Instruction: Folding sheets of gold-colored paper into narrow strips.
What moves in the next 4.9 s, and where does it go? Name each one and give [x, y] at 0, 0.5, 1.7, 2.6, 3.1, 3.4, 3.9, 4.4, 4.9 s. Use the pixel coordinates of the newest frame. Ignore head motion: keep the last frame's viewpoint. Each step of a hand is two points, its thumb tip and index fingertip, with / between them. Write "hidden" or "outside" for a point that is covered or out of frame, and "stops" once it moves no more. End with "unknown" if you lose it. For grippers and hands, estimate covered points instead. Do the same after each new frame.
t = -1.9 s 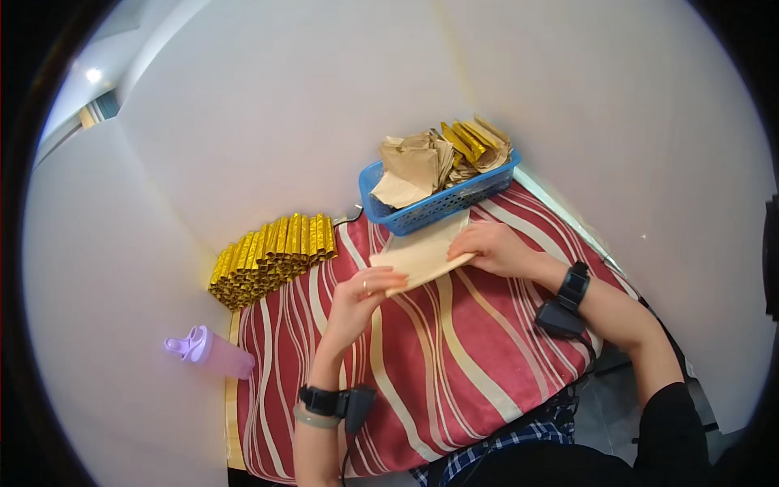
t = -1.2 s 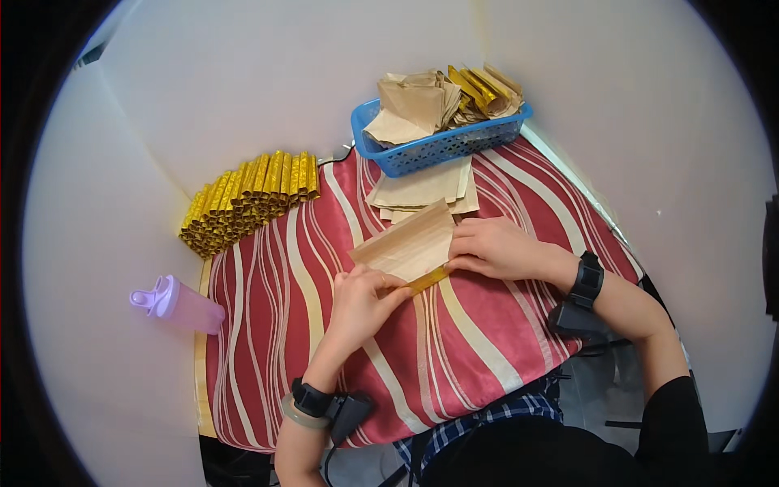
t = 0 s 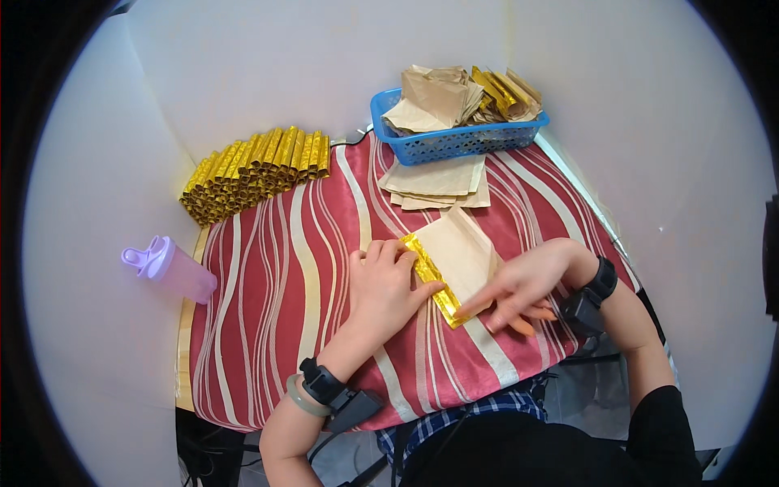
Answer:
gold foil paper sheet with tan backing: [450, 264] [448, 287] [434, 267] [435, 260] [433, 263] [444, 278] [435, 268] [435, 264] [434, 259]
left hand: [431, 285]/[412, 256] [418, 282]/[435, 272] [423, 316]/[414, 298] [409, 299]/[426, 262] [406, 285]/[412, 270] [422, 300]/[423, 263] [415, 296]/[403, 240] [423, 324]/[414, 300] [428, 314]/[423, 299]
right hand: [488, 317]/[460, 310] [460, 271]/[437, 255] [474, 294]/[466, 270] [458, 272]/[445, 235] [478, 285]/[470, 282] [471, 279]/[454, 252] [461, 280]/[445, 226] [475, 316]/[472, 281] [471, 296]/[468, 284]

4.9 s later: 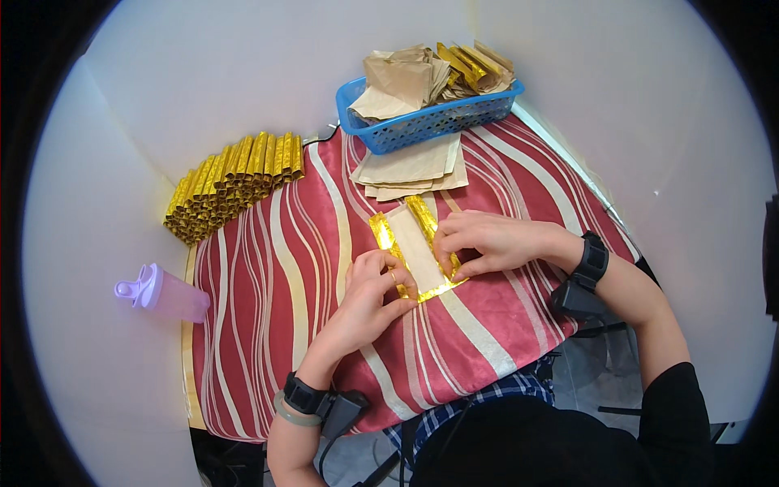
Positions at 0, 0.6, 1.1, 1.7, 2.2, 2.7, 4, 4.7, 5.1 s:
gold foil paper sheet with tan backing: [416, 250] [454, 285] [440, 286] [434, 270] [435, 271] [433, 268] [415, 250] [413, 244] [411, 236]
left hand: [417, 307]/[410, 292] [412, 298]/[411, 267] [394, 263]/[394, 247] [411, 282]/[402, 261] [434, 315]/[417, 293] [448, 332]/[417, 298] [437, 308]/[433, 300] [400, 303]/[399, 299] [380, 289]/[376, 283]
right hand: [460, 283]/[455, 271] [475, 312]/[446, 309] [442, 256]/[431, 246] [463, 271]/[433, 234] [482, 289]/[454, 261] [490, 306]/[449, 259] [446, 284]/[437, 220] [461, 233]/[458, 215] [465, 239]/[465, 235]

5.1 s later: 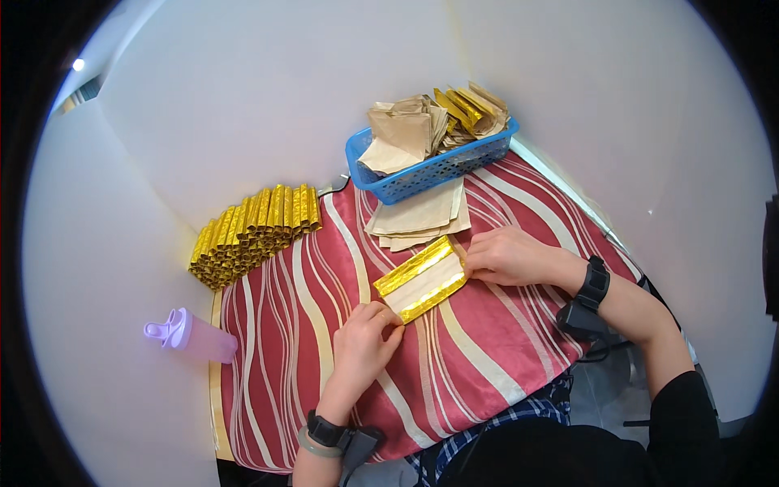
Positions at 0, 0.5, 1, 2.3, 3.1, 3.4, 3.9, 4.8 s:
gold foil paper sheet with tan backing: [422, 280] [422, 276] [420, 275] [423, 273] [430, 291] [435, 297] [435, 299] [431, 291]
left hand: [397, 330]/[394, 325] [406, 319]/[397, 317] [404, 312]/[395, 314] [393, 336]/[413, 308] [402, 336]/[401, 329] [407, 344]/[405, 337] [405, 340]/[402, 334] [390, 306]/[386, 302]
right hand: [473, 279]/[472, 275] [473, 277]/[471, 268] [463, 277]/[468, 267] [485, 288]/[463, 278] [485, 289]/[480, 280] [483, 290]/[480, 279] [484, 293]/[478, 279] [462, 265]/[464, 259]

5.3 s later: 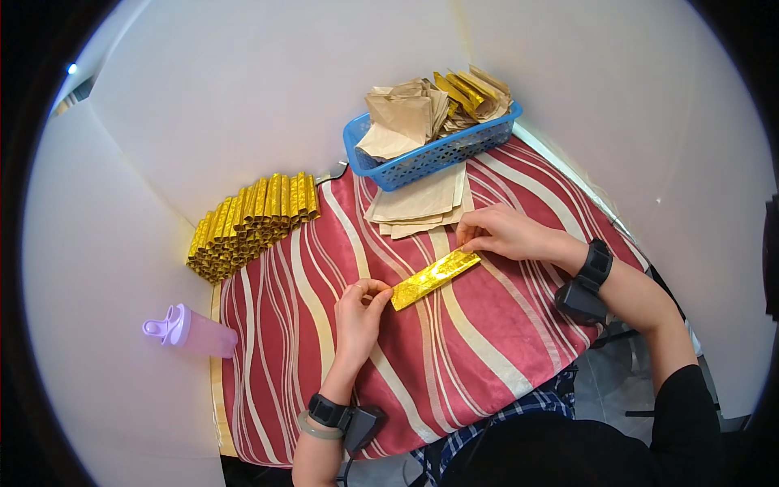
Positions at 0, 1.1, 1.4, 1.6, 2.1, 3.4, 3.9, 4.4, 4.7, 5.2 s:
gold foil paper sheet with tan backing: [433, 279] [425, 278] [425, 275] [427, 274] [427, 272] [421, 275] [420, 278] [431, 265] [442, 257] [437, 260]
left hand: [388, 294]/[384, 290] [398, 317]/[395, 309] [400, 317]/[402, 304] [402, 311]/[412, 293] [402, 305]/[424, 287] [391, 318]/[421, 295] [350, 318]/[386, 298] [407, 322]/[416, 288] stops
right hand: [466, 252]/[464, 244] [474, 260]/[473, 255] [472, 259]/[465, 255] [470, 265]/[446, 265] [470, 265]/[440, 266] [456, 329]/[423, 275] [455, 331]/[421, 280] [466, 304]/[437, 252] [441, 340]/[415, 277] [443, 332]/[424, 261]

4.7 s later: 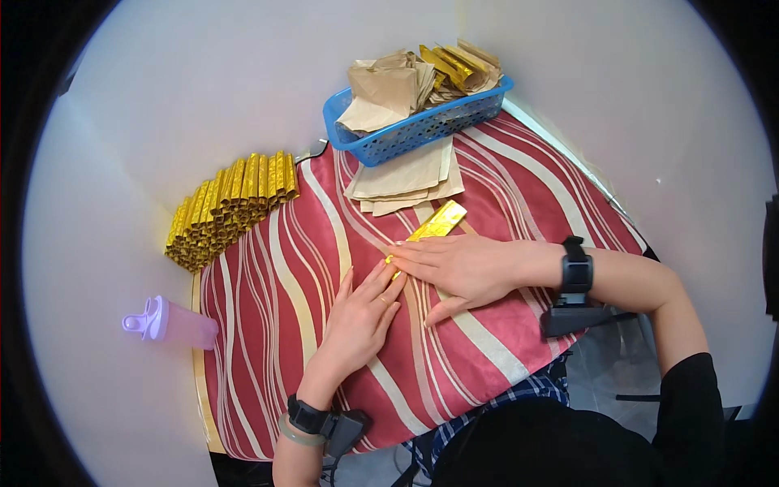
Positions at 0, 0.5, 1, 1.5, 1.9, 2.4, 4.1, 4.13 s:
gold foil paper sheet with tan backing: [427, 234] [422, 237] [416, 248] [415, 244] [417, 247] [415, 247] [426, 268] [426, 269]
left hand: [392, 306]/[404, 273] [393, 304]/[405, 271] [384, 276]/[390, 259] [393, 297]/[392, 257] [389, 284]/[395, 258] [377, 273]/[382, 262] [403, 311]/[394, 306] [403, 311]/[394, 307]
right hand: [428, 324]/[398, 256] [429, 315]/[408, 238] [458, 282]/[434, 216] [456, 271]/[431, 211] [456, 271]/[434, 214] [463, 250]/[452, 237] [465, 256]/[475, 240] [465, 256]/[475, 240]

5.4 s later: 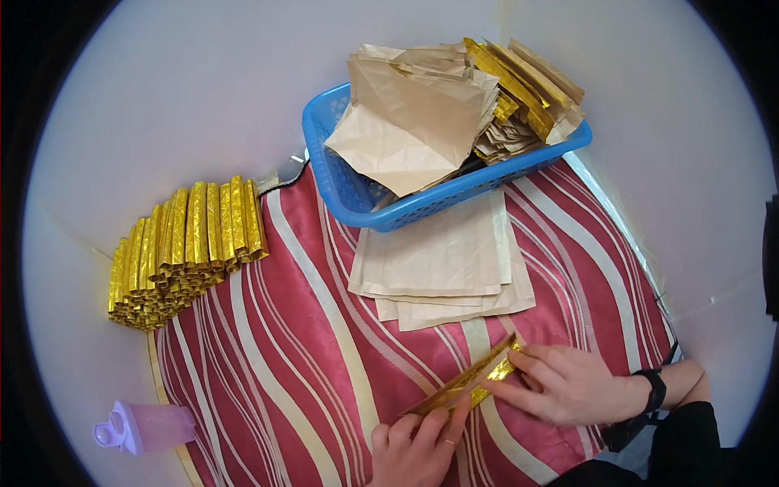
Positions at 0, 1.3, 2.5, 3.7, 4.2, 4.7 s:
gold foil paper sheet with tan backing: [469, 382] [462, 383] [465, 402] [466, 392] stops
left hand: [440, 439]/[460, 405] [410, 463]/[431, 432] [453, 393]/[471, 376] [437, 453]/[430, 444] [425, 441]/[418, 440] [422, 435]/[422, 428]
right hand: [526, 391]/[493, 375] [544, 387]/[518, 362] [507, 356]/[493, 345] [523, 372]/[515, 353] [511, 364]/[516, 353] [510, 360]/[514, 352]

